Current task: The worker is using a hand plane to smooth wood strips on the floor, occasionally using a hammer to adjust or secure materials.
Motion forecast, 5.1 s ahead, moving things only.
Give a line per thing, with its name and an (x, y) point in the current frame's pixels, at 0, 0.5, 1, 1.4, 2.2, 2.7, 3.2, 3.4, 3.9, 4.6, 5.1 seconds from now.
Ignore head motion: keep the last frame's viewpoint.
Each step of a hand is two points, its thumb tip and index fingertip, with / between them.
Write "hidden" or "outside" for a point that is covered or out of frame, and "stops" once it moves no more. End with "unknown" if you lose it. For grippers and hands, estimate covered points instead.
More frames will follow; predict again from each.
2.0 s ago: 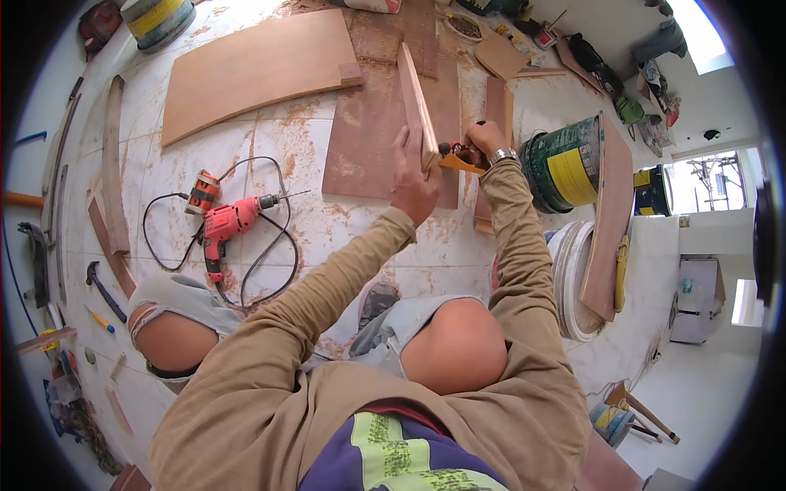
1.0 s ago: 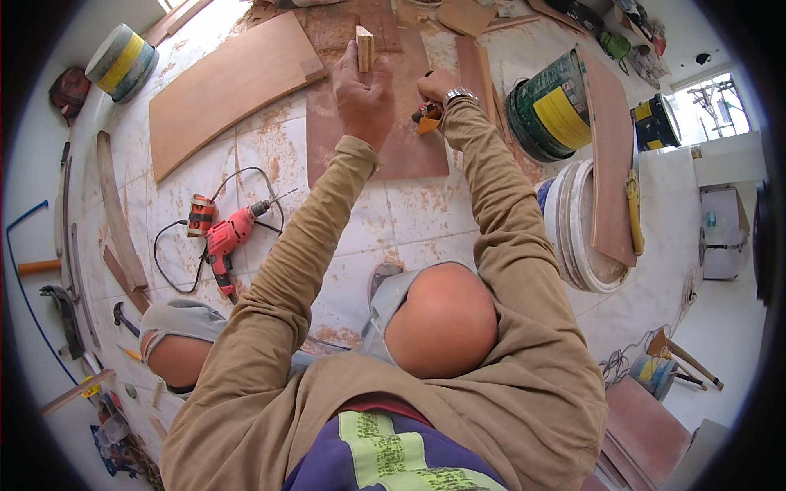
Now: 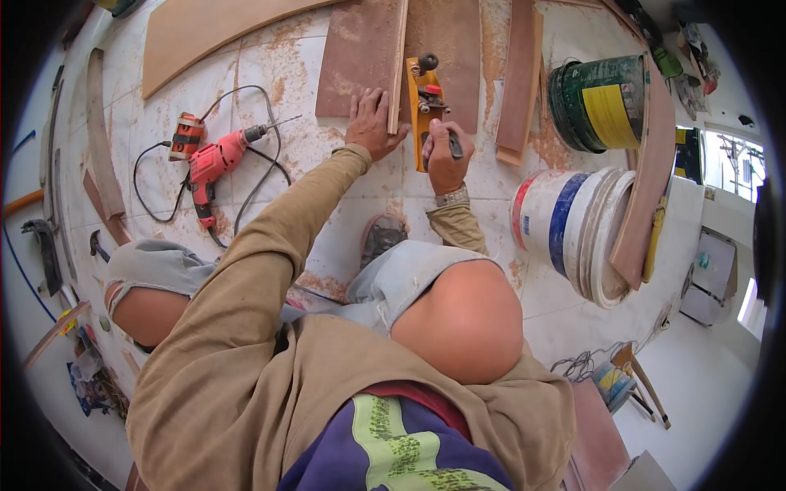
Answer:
long plywood strip: (400, 43) (399, 26) (408, 28) (430, 34) (405, 27) (428, 33) (408, 32) (423, 31) (413, 30) outside outside
yellow hand plane: (427, 108) (410, 50) (417, 58) outside (418, 37) outside (415, 71) outside (493, 64) (479, 74) (477, 71)
left hand: (417, 128)/(400, 90) (400, 144)/(387, 102) (402, 147)/(389, 106) (407, 145)/(397, 102) (401, 144)/(388, 102) (412, 145)/(404, 102) (402, 148)/(389, 104) (406, 148)/(397, 108) (406, 128)/(394, 90) outside outside
right hand: (448, 123)/(443, 137) (415, 64)/(415, 74) (423, 69)/(421, 81) outside (421, 58)/(419, 70) outside (420, 92)/(421, 103) outside (499, 46)/(498, 56) (482, 39)/(486, 48) (473, 31)/(475, 41)

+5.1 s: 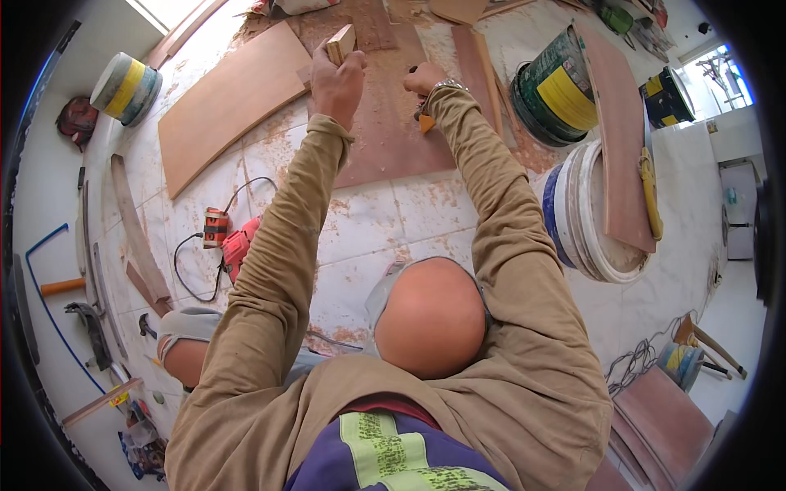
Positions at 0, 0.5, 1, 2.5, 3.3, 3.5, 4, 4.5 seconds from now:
long plywood strip: (340, 43) (358, 80) outside (299, 71) (268, 79) (265, 79) (269, 70) (356, 96)
left hand: (356, 52)/(345, 46) (373, 104)/(368, 99) (357, 74)/(316, 58) (313, 87)/(330, 76) (253, 89)/(272, 72) (252, 87)/(272, 71) (247, 78)/(280, 68) (381, 154)/(377, 138)
right hand: (405, 83)/(412, 90) (417, 82)/(425, 88) (416, 90)/(424, 96) (429, 91)/(436, 101) (423, 86)/(432, 94) (423, 86)/(432, 96) (428, 87)/(435, 95) (432, 90)/(440, 99)

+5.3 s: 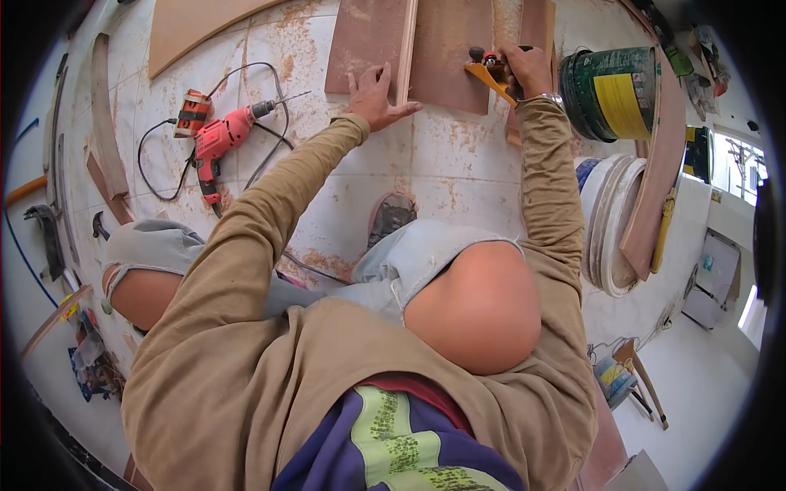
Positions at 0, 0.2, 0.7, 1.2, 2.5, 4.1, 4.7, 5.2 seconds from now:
long plywood strip: (409, 25) (408, 46) (403, 58) (398, 63) (415, 46) (408, 42) (399, 39) (400, 45)
yellow hand plane: (491, 72) (484, 91) (424, 106) (416, 60) (434, 37) (407, 129) stops
left hand: (421, 105)/(387, 60) (421, 120)/(395, 67) (410, 93)/(394, 62) (410, 100)/(399, 71) (412, 107)/(402, 74) (397, 110)/(395, 80) stops
right hand: (500, 48)/(505, 64) (492, 73)/(494, 87) (435, 126)/(432, 138) (431, 81)/(428, 93) (435, 56)/(433, 68) (416, 139)/(415, 147) (413, 151)/(413, 159) (415, 132)/(414, 141)

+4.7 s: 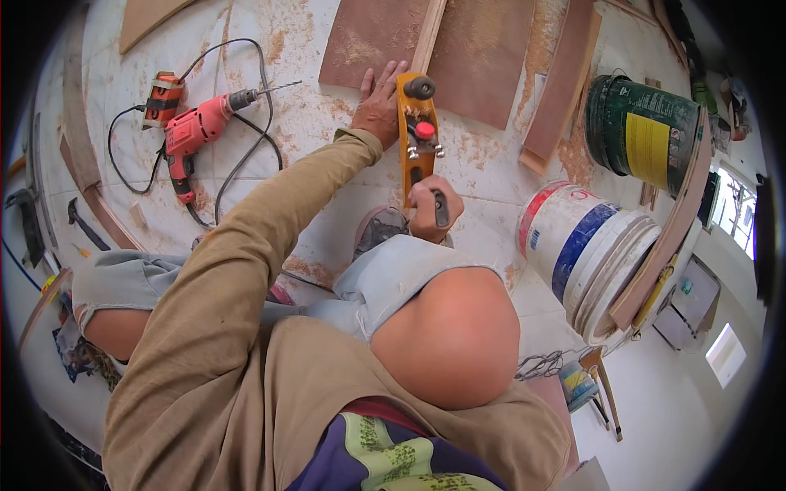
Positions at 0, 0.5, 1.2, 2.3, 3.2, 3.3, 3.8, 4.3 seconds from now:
long plywood strip: (432, 25) (432, 32) (420, 65) outside (420, 50) (444, 23) outside (426, 20)
yellow hand plane: (420, 135) (424, 137) (439, 66) (430, 131) (439, 62) (471, 5) (427, 110) (450, 12)
left hand: (414, 109)/(412, 73) (414, 106)/(412, 70) (420, 107)/(420, 71) (411, 114)/(413, 77) (420, 111)/(422, 74) (427, 104)/(427, 67) (418, 104)/(419, 69) (422, 87)/(412, 50)
right hand: (427, 171)/(425, 178) (433, 149)/(430, 159) (440, 103)/(436, 115) (433, 166)/(429, 175) (450, 93)/(447, 105) (486, 1)/(479, 9) (428, 159)/(426, 170) (457, 18)/(452, 28)

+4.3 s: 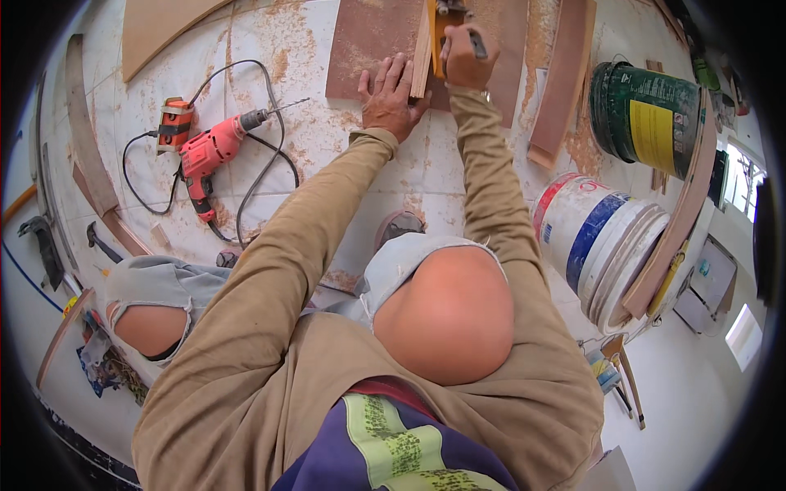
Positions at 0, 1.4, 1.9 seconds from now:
long plywood strip: (424, 31) hidden (436, 7)
yellow hand plane: (446, 22) outside outside
right hand: (454, 27)/(450, 38) outside outside

